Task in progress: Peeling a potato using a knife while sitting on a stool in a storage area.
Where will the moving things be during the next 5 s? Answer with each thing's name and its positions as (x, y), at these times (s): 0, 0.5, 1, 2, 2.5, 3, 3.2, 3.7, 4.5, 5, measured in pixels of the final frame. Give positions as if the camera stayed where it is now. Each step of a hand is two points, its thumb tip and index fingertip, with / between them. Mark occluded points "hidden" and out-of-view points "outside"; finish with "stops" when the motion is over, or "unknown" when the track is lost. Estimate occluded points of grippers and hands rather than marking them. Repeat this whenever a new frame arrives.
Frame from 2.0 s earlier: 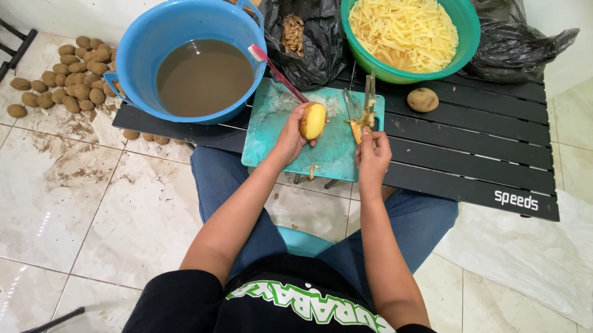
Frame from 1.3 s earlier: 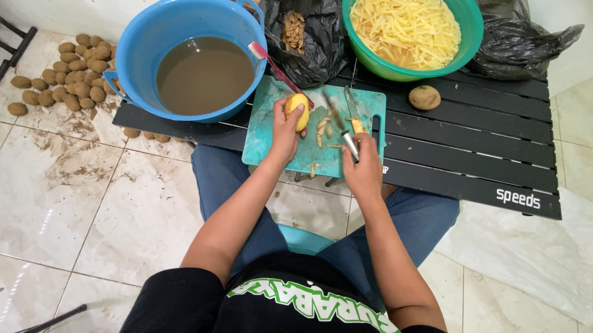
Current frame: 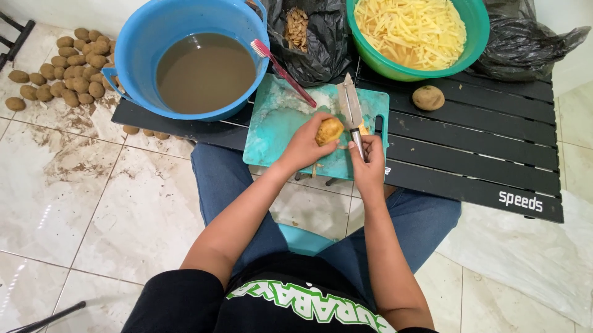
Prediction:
partly peeled yellow potato: (329, 131) (332, 135) (314, 120) (310, 121) (311, 127) (313, 130) (315, 132) (308, 120) (301, 112) (303, 112)
metal peeler knife with dark handle: (352, 114) (350, 118) (360, 113) (321, 131) (320, 131) (324, 127) (327, 125) (338, 116) (315, 136) (316, 134)
left hand: (340, 146)/(335, 117) (343, 146)/(340, 116) (322, 122)/(313, 103) (295, 103)/(312, 105) (295, 110)/(306, 103) (302, 109)/(299, 96) (303, 113)/(301, 104) (304, 105)/(318, 113) (285, 108)/(309, 110) (288, 106)/(312, 110)
right hand: (353, 143)/(358, 141) (352, 146)/(355, 145) (360, 145)/(361, 142) (329, 143)/(334, 142) (328, 146)/(335, 146) (331, 142)/(337, 144) (333, 142)/(338, 144) (347, 138)/(345, 145) (322, 150)/(332, 152) (322, 150)/(331, 151)

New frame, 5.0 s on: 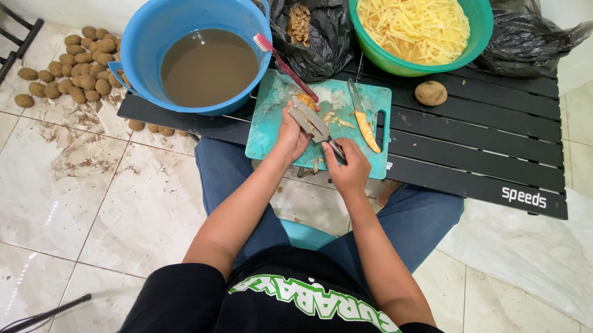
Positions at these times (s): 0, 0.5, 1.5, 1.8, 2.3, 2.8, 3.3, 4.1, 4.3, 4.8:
partly peeled yellow potato: (305, 107) (314, 117) (311, 117) (304, 111) (314, 125) (312, 122) (314, 116) (312, 116) (309, 113) (306, 108)
metal peeler knife with dark handle: (317, 128) (323, 126) (326, 124) (322, 126) (328, 121) (327, 121) (347, 107) (338, 112) (328, 122) (323, 129)
left hand: (289, 101)/(314, 105) (301, 106)/(322, 112) (302, 100)/(325, 99) (296, 94)/(315, 101) (311, 105)/(316, 113) (307, 103)/(312, 113) (305, 98)/(319, 100) (306, 96)/(317, 106) (302, 92)/(317, 102) (295, 99)/(315, 104)
right hand: (323, 143)/(332, 145) (331, 140)/(336, 145) (332, 140)/(337, 148) (329, 139)/(335, 148) (335, 137)/(339, 146) (334, 136)/(338, 146) (352, 129)/(350, 140) (344, 133)/(347, 141) (338, 139)/(342, 146) (332, 144)/(339, 147)

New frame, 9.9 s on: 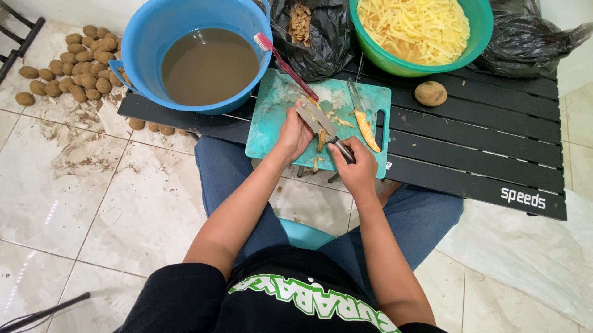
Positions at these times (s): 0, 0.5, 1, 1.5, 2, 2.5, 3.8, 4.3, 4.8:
partly peeled yellow potato: (308, 110) (310, 113) (312, 110) (317, 115) (320, 128) (327, 130) (321, 120) (317, 122) (313, 116)
metal peeler knife with dark handle: (325, 128) (327, 127) (326, 128) (327, 128) (333, 124) (337, 119) (349, 102) (333, 116) (322, 130)
left hand: (299, 101)/(316, 103) (299, 100)/(314, 109) (301, 97)/(320, 107) (305, 97)/(322, 108) (313, 106)/(323, 117) (324, 111)/(330, 102) (314, 110)/(328, 102) (309, 106)/(318, 102) (300, 103)/(319, 115)
right hand: (331, 145)/(340, 152) (333, 144)/(341, 153) (333, 145)/(341, 152) (333, 144)/(342, 152) (338, 141)/(345, 150) (342, 137)/(348, 148) (344, 126)/(353, 131) (340, 135)/(342, 139) (329, 144)/(336, 144)

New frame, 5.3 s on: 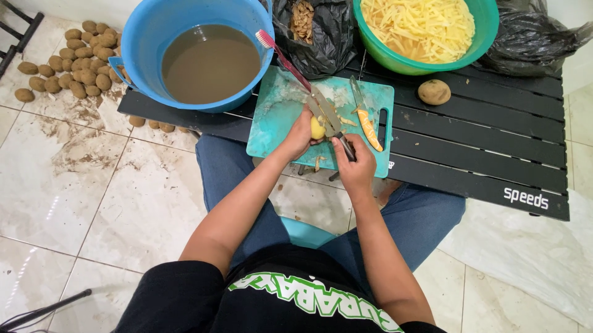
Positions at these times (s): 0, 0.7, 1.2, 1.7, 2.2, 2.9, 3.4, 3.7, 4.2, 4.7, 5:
metal peeler knife with dark handle: (330, 122) (351, 106) (329, 128) (328, 128) (331, 126) (344, 115) (330, 127) (331, 126) (340, 120) (356, 103) (359, 95)
left hand: (312, 103)/(326, 120) (323, 117)/(340, 110) (304, 100)/(322, 115) (302, 101)/(319, 112) (309, 105)/(324, 117) (324, 112)/(335, 112) (303, 110)/(313, 100) (302, 110)/(315, 100) (320, 110)/(330, 103) (314, 110)/(331, 107) (312, 106)/(330, 108)
right hand: (337, 138)/(340, 143) (354, 130)/(354, 138) (336, 143)/(342, 148) (335, 144)/(342, 149) (338, 142)/(344, 148) (352, 134)/(354, 146) (337, 143)/(344, 150) (338, 142)/(346, 150) (345, 138)/(350, 147) (342, 131)/(355, 133) (346, 120)/(355, 123)

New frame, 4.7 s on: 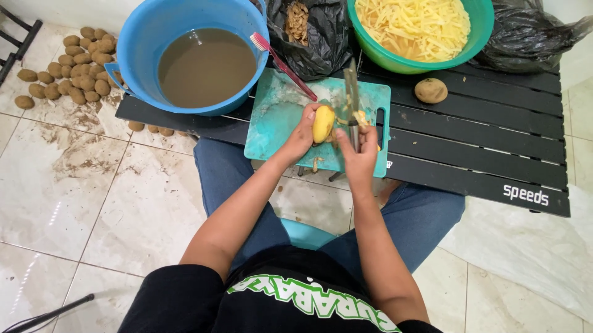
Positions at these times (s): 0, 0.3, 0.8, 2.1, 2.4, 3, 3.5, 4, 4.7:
partly peeled yellow potato: (322, 124) (320, 124) (317, 121) (309, 115) (308, 114) (311, 117) (314, 126) (320, 124) (308, 113)
metal peeler knife with dark handle: (353, 104) (356, 95) (349, 92) (336, 115) (321, 126) (323, 125) (328, 121) (338, 111) (322, 127)
left hand: (310, 111)/(328, 108) (309, 108)/(328, 109) (315, 109)/(322, 109) (299, 99)/(314, 112) (293, 101)/(316, 106) (300, 100)/(319, 110) (310, 101)/(324, 114) (311, 106)/(325, 111) (295, 98)/(313, 103)
right hand: (339, 132)/(352, 134) (343, 120)/(352, 124) (329, 119)/(343, 116) (337, 142)/(348, 138) (330, 141)/(340, 143) (332, 138)/(339, 145) (337, 136)/(343, 143) (348, 130)/(350, 141) (332, 142)/(340, 146)

